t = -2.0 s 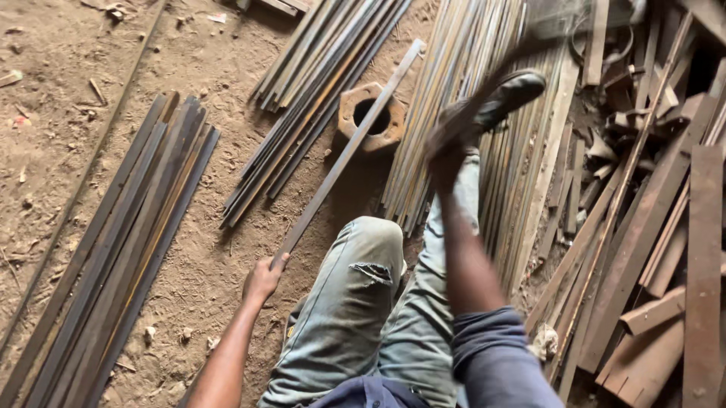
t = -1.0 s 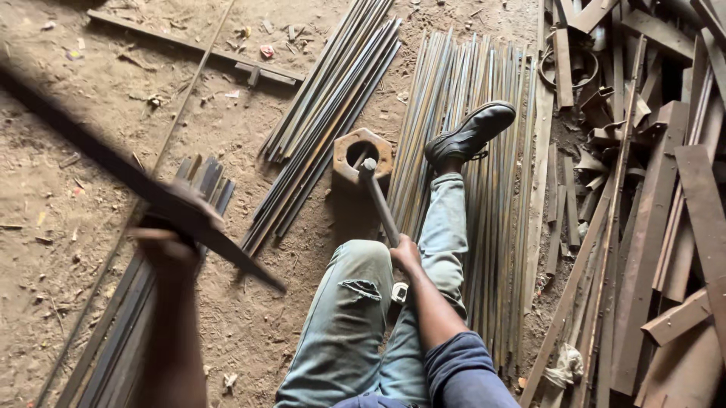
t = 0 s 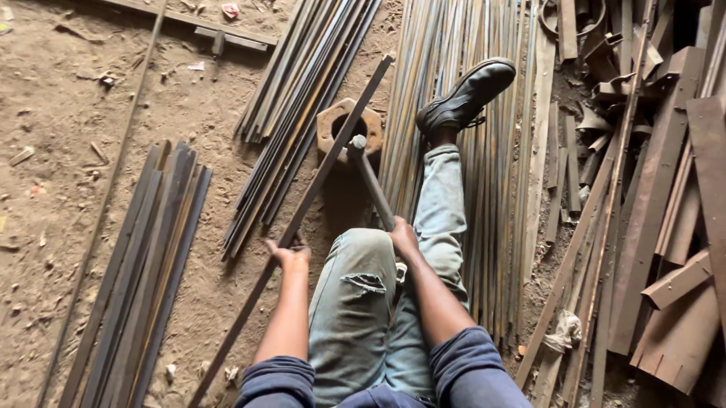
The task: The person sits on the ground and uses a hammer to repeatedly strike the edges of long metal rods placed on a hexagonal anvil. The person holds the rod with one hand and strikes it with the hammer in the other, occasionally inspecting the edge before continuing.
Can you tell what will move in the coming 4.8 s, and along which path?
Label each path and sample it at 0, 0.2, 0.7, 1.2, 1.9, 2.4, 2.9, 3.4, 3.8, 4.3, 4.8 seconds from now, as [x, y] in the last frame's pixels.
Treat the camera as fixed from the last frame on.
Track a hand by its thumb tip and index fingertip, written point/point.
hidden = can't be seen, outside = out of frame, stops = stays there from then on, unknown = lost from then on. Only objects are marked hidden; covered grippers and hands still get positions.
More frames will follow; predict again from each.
long-handled metal hammer: [371, 181] [373, 179] [373, 178] [375, 175] [369, 167] [367, 162] [365, 159] [377, 177] [434, 101] [373, 157] [379, 178]
long grey angle-iron rod: [292, 230] [301, 227] [304, 221] [336, 184] [419, 139] [415, 129] [408, 139] [325, 172] [299, 222] [284, 261] [312, 208]
left hand: [263, 238]/[284, 229] [294, 231]/[309, 239] [275, 298]/[260, 306] [320, 220]/[333, 207] [404, 144]/[435, 134] [395, 126]/[430, 131] [399, 136]/[439, 121] [320, 239]/[303, 225] [264, 303]/[260, 286] [233, 359]/[229, 343] [294, 286]/[282, 273]
right hand: [378, 231]/[389, 223] [379, 231]/[388, 223] [380, 231]/[388, 223] [375, 227]/[383, 224] [383, 204]/[389, 191] [378, 217]/[388, 211] [379, 210]/[389, 192] [382, 227]/[389, 227] [421, 181]/[424, 180] [392, 198]/[397, 188] [375, 229]/[389, 224]

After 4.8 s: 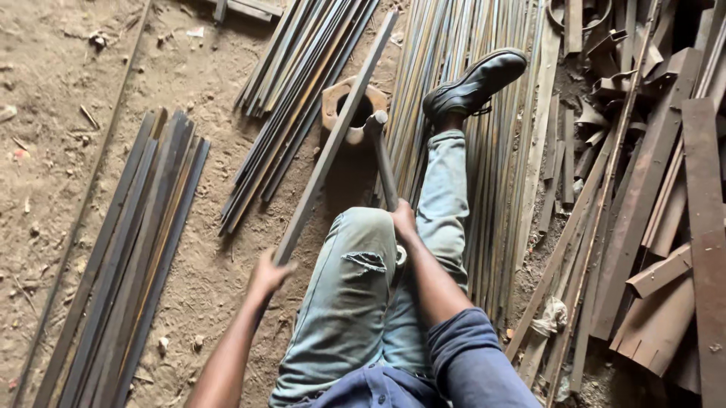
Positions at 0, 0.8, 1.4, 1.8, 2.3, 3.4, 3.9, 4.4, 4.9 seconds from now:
long-handled metal hammer: [383, 161] [387, 146] [387, 153] [385, 156] [396, 156] [403, 132] [396, 167] stops
long grey angle-iron rod: [314, 187] [428, 64] [467, 39] [470, 44] [392, 74] [369, 97] [373, 66] [376, 62] [364, 65]
left hand: [294, 265]/[281, 252] [410, 179]/[446, 142] [475, 119]/[526, 107] [464, 116]/[514, 150] [356, 175]/[374, 196] [344, 206]/[340, 201] [352, 160]/[345, 175] [362, 161]/[343, 155] [333, 148]/[345, 167]
right hand: [377, 212]/[391, 208] [385, 209]/[390, 201] [392, 210]/[395, 202] [392, 209]/[394, 200] [393, 209]/[394, 203] [402, 192]/[407, 182] [407, 219]/[416, 202] [405, 219]/[414, 205] [402, 221]/[411, 209]

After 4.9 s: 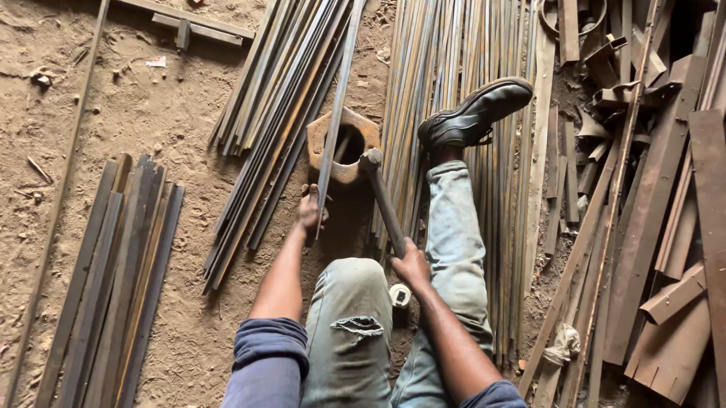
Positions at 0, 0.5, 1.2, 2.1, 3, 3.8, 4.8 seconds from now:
long grey angle-iron rod: [340, 91] [344, 86] [339, 96] [339, 117] [341, 104] [350, 101] [351, 97]
left hand: [312, 183]/[327, 199] [311, 185]/[328, 200] [322, 180]/[331, 193] [327, 176]/[331, 191] [327, 179]/[330, 194] [340, 183]/[334, 192] [348, 184]/[343, 190]
right hand: [393, 258]/[402, 243] [386, 254]/[399, 246] [390, 252]/[399, 241] [392, 242]/[403, 235] [393, 248]/[404, 241] stops

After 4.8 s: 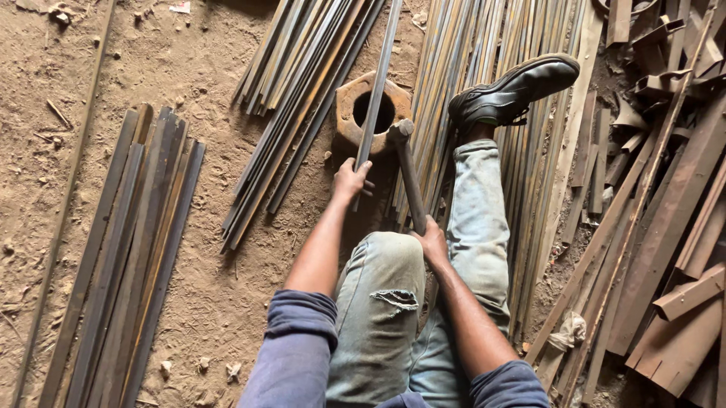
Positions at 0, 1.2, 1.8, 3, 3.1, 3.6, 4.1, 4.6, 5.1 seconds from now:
long-handled metal hammer: [410, 178] [411, 174] [411, 176] [537, 103] [578, 120] [437, 128] [593, 97] [402, 173] [393, 181]
long grey angle-iron rod: [382, 68] [381, 80] [381, 80] [355, 132] [355, 135] [361, 128] [341, 167] [335, 188] [381, 94]
left hand: [371, 160]/[364, 166] [352, 152]/[365, 171] [352, 151]/[365, 176] [313, 250]/[308, 261] [316, 252]/[311, 256] [320, 223]/[313, 237] [285, 303]/[283, 316] [296, 299]/[291, 318] [339, 213]/[325, 208]
right hand: [409, 231]/[419, 224] [408, 226]/[417, 219] [409, 229]/[416, 222] [448, 176]/[457, 179] [466, 174]/[477, 178] [410, 191]/[416, 187] [450, 132]/[459, 134] [397, 225]/[403, 216] [396, 231]/[408, 228]

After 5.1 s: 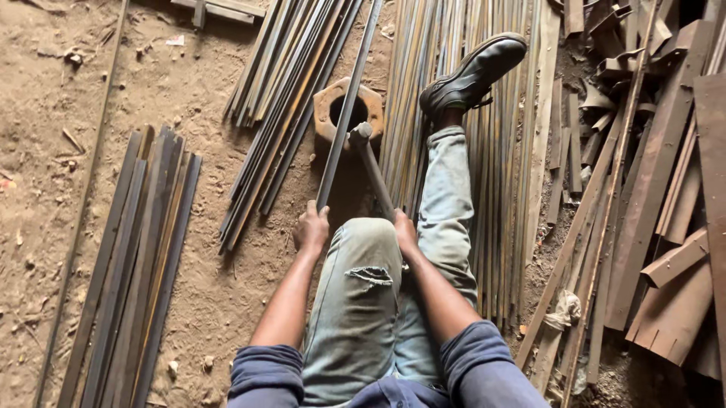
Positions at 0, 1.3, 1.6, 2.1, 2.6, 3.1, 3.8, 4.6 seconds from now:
long-handled metal hammer: [373, 173] [376, 190] [365, 155] [364, 162] [366, 156] [394, 171] [398, 118] [382, 164]
long grey angle-iron rod: [352, 96] [374, 66] [428, 40] [443, 26] [432, 21] [344, 117] [335, 146] [352, 121]
left hand: [326, 207]/[314, 204] [353, 188]/[371, 183] [431, 143]/[466, 97] [445, 98]/[485, 76] [427, 73]/[474, 105] [331, 208]/[324, 209] [290, 301]/[277, 289] [329, 213]/[357, 209]
right hand: [381, 218]/[393, 216] [374, 228]/[380, 221] [374, 228]/[382, 220] [375, 226]/[381, 218] [377, 223]/[376, 217] [389, 225]/[389, 220] [395, 172]/[402, 163] [379, 212]/[393, 202]

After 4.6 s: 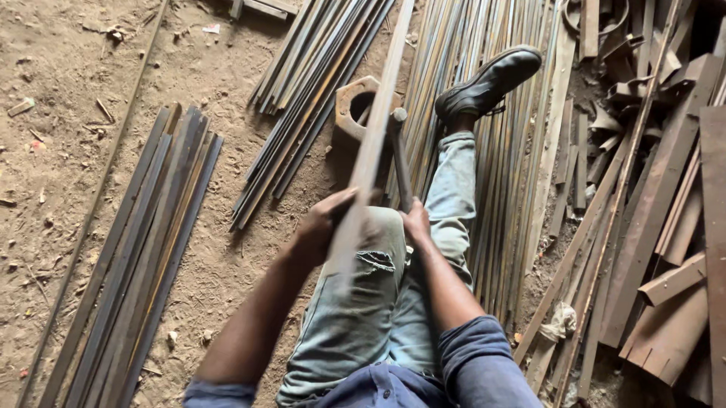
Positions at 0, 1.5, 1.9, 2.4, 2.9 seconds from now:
long-handled metal hammer: [400, 161] [398, 160] [401, 157] [411, 151] [412, 148]
long grey angle-iron rod: [382, 108] [326, 194] [321, 200] [284, 258] [146, 310]
left hand: [350, 192]/[376, 194] [279, 322]/[274, 313] [324, 225]/[308, 211] [281, 268]/[277, 256] [155, 316]/[143, 303]
right hand: [392, 207]/[406, 200] [392, 208]/[406, 201] [398, 205]/[411, 195] [409, 197]/[411, 189] [410, 193]/[417, 186]

